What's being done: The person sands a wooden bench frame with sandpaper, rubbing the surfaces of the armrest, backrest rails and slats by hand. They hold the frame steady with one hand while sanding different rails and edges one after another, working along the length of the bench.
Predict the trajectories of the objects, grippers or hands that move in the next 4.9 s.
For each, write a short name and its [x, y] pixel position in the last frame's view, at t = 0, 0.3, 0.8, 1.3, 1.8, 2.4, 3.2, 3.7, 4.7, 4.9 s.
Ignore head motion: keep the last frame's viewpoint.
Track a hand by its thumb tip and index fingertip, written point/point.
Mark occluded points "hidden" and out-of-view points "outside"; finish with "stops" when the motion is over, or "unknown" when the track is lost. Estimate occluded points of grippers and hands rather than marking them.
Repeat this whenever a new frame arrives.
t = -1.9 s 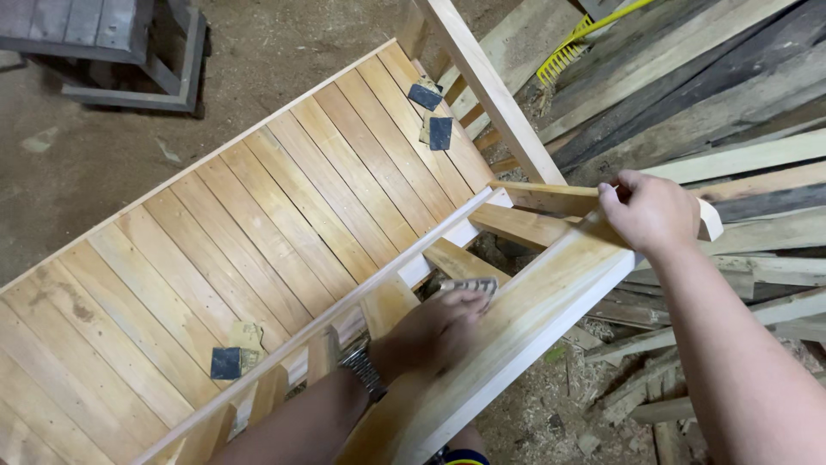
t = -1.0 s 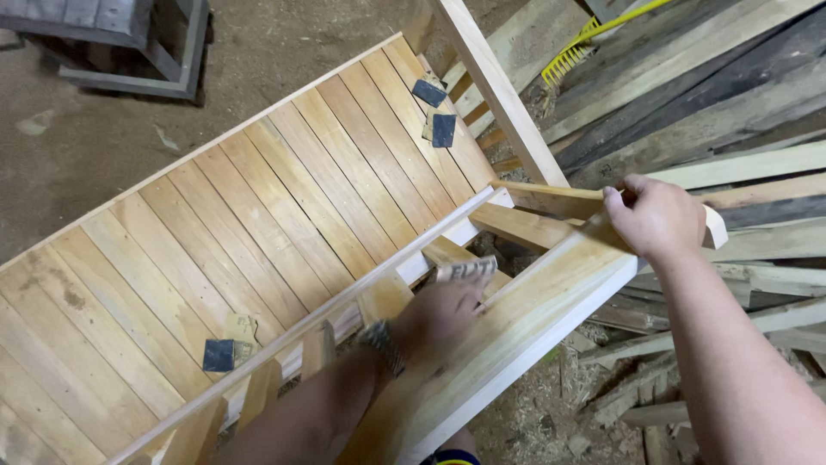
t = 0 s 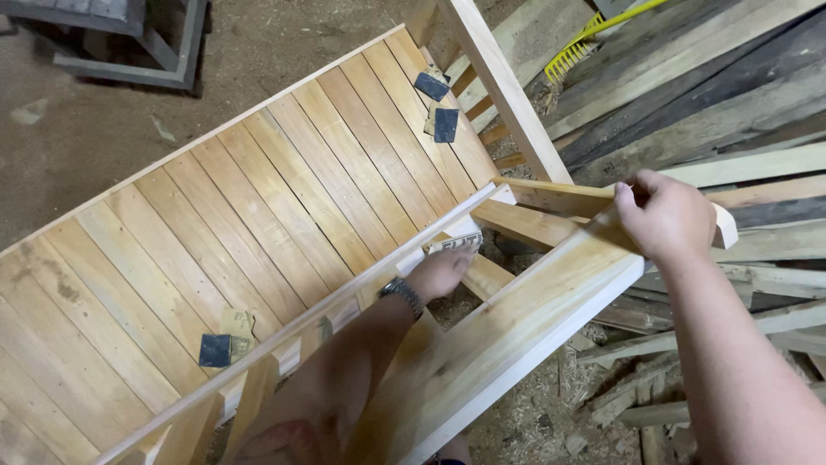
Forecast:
folded sandpaper with printed backing: [454, 244] [457, 263] [455, 258] [448, 245] [470, 242] [503, 252] [509, 251] [485, 244] [472, 245] [469, 243]
left hand: [462, 271]/[466, 266] [468, 276]/[479, 268] [459, 273]/[466, 262] [449, 257]/[460, 251] [474, 269]/[483, 255] [501, 283]/[514, 265] [505, 280]/[520, 261] [509, 266]/[509, 241] [486, 267]/[493, 245] [488, 262]/[502, 240]
right hand: [619, 188]/[628, 192] [560, 235]/[567, 230] [556, 226]/[567, 229] [544, 208]/[554, 210] [551, 205]/[561, 206] [574, 211]/[583, 217] [583, 214]/[592, 220] [590, 225]/[601, 225] [601, 261]/[604, 255] [590, 275]/[597, 266]

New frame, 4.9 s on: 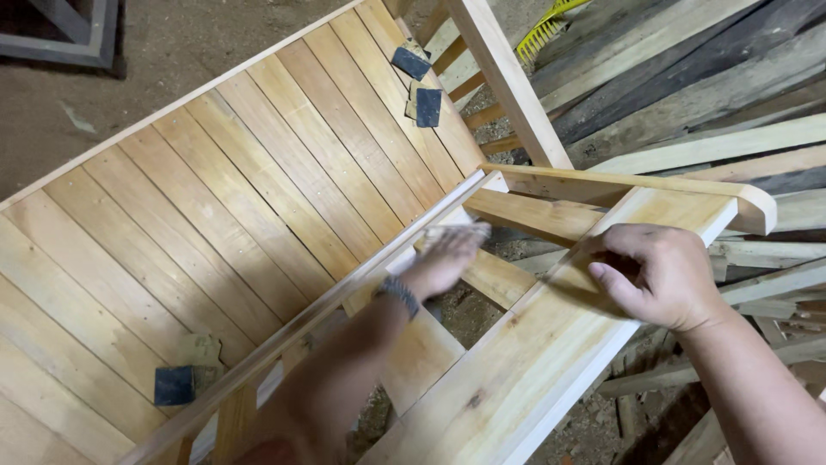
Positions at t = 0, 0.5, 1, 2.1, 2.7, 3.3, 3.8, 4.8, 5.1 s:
folded sandpaper with printed backing: [452, 234] [472, 245] [478, 254] [453, 240] [454, 238] [454, 232] [446, 246] [460, 248] [450, 243]
left hand: [472, 253]/[485, 229] [471, 267]/[484, 260] [495, 270]/[507, 261] [478, 266]/[489, 259] [443, 213]/[469, 239] [423, 258]/[431, 247] [417, 286]/[451, 241] [436, 279]/[469, 242] [431, 270]/[455, 237]
right hand: [594, 265]/[598, 254] [594, 252]/[590, 237] [599, 246]/[592, 232] [597, 240]/[591, 226] [598, 242]/[592, 228] [598, 240]/[593, 226] [602, 240]/[595, 226] [604, 240]/[600, 226] [605, 246]/[601, 231]

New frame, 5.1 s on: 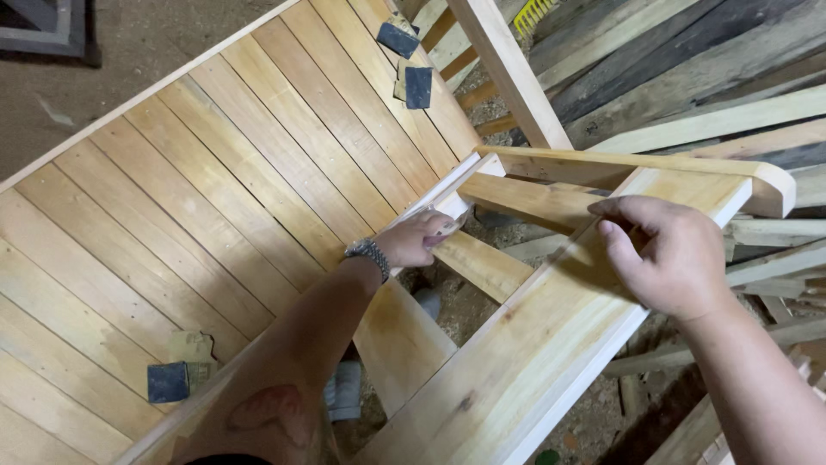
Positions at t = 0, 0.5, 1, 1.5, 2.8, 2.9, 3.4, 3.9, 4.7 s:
folded sandpaper with printed backing: [447, 229] [459, 226] [435, 226] [417, 214] [428, 216] [431, 235] [424, 240] [416, 247] [441, 224]
left hand: [428, 257]/[452, 222] [453, 242]/[458, 232] [442, 240]/[457, 225] [425, 232]/[427, 208] [449, 236]/[450, 207] [462, 252]/[458, 217] [452, 243]/[452, 212] [454, 229]/[447, 222] [457, 219]/[449, 210]
right hand: [605, 230]/[601, 214] [609, 226]/[601, 209] [601, 227]/[598, 213] [603, 226]/[599, 212] [601, 227]/[597, 214] [602, 226]/[597, 213] [595, 227]/[593, 211] [596, 225]/[594, 211] [587, 220]/[586, 206]

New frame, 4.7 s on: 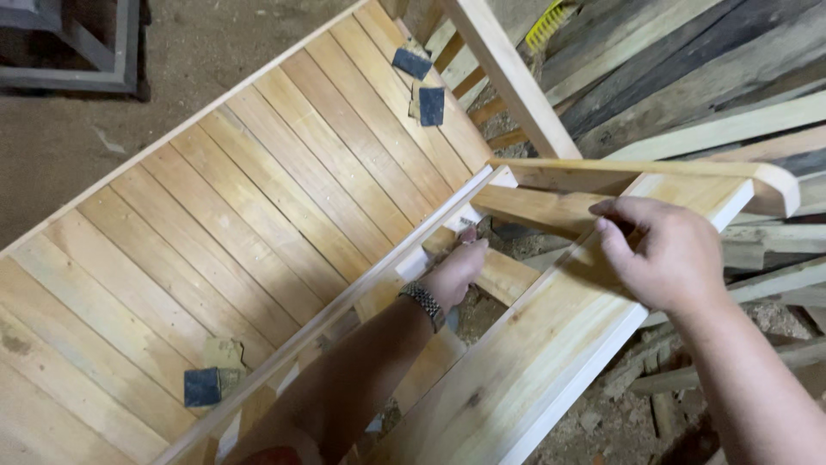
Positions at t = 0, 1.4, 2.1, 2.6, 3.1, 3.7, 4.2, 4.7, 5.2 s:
folded sandpaper with printed backing: [460, 236] [464, 232] [486, 244] [475, 239] [475, 233] [473, 242] [476, 253] [462, 236] [459, 232]
left hand: [475, 231]/[467, 222] [500, 250]/[492, 250] [514, 255]/[504, 255] [514, 246]/[494, 243] [510, 238]/[495, 227] [506, 252]/[511, 231] [494, 258]/[510, 242] [484, 247]/[489, 233] [474, 242]/[484, 225]
right hand: [602, 227]/[601, 214] [592, 218]/[594, 206] [593, 219]/[595, 209] [595, 217]/[594, 208] [592, 216]/[594, 206] [598, 220]/[598, 209] [595, 221]/[597, 209] [581, 224]/[584, 217] [515, 271]/[520, 269]

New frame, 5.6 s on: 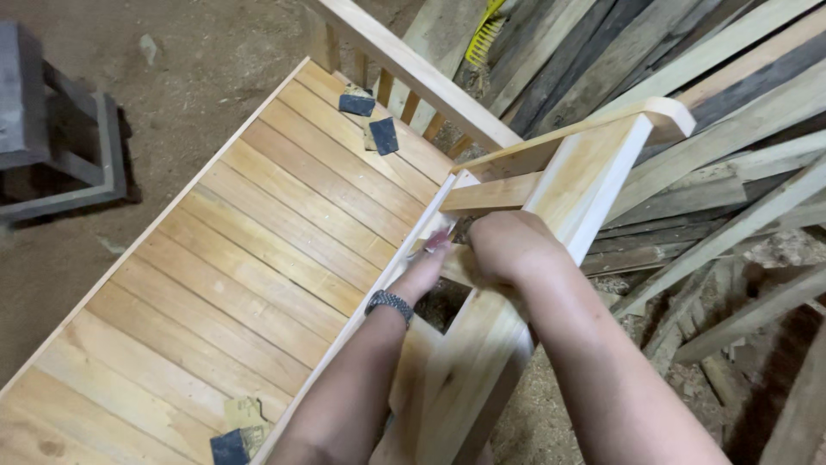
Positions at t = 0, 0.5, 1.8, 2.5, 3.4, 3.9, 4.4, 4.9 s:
folded sandpaper with printed backing: [431, 243] [431, 239] [432, 253] [453, 254] [440, 306] [423, 277] [411, 276] [408, 295]
left hand: [450, 246]/[448, 234] [445, 251]/[449, 236] [445, 255]/[452, 241] [482, 256]/[486, 251] [434, 325]/[450, 289] [452, 279]/[463, 256] [427, 284]/[439, 256] [436, 301]/[438, 275]
right hand: [486, 263]/[492, 258] [491, 250]/[480, 241] [503, 262]/[489, 240] [496, 231]/[490, 220] [476, 246]/[481, 223] [453, 254]/[460, 238] [438, 245]/[450, 234] [478, 241]/[484, 226]

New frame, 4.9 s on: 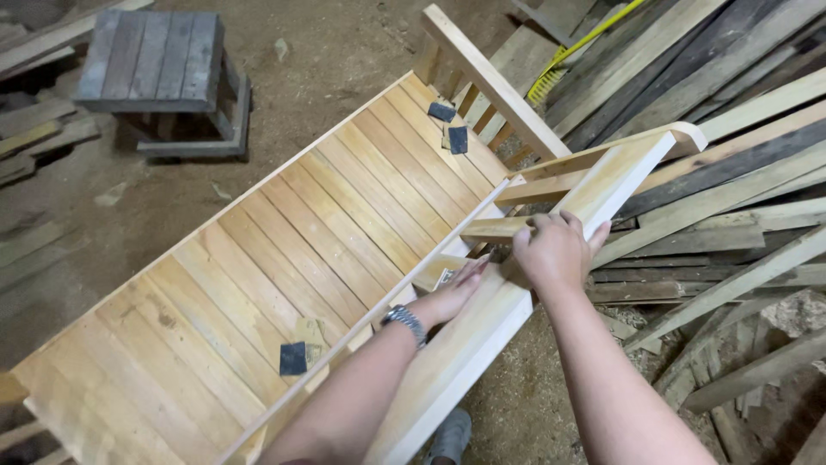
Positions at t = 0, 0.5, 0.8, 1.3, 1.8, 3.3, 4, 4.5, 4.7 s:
folded sandpaper with printed backing: [452, 275] [463, 271] [466, 283] [458, 281] [460, 278] [444, 281] [416, 282] [426, 279] [445, 279]
left hand: [476, 282]/[479, 266] [480, 279]/[489, 264] [479, 283]/[491, 265] [471, 290]/[488, 269] [471, 288]/[486, 268] [461, 286]/[469, 267] [438, 281]/[443, 266] [453, 277]/[458, 258] [461, 287]/[473, 266]
right hand: [525, 231]/[530, 223] [522, 237]/[529, 232] [512, 241]/[522, 252] [523, 248]/[535, 253] [530, 243]/[539, 246] [515, 251]/[534, 253] stops

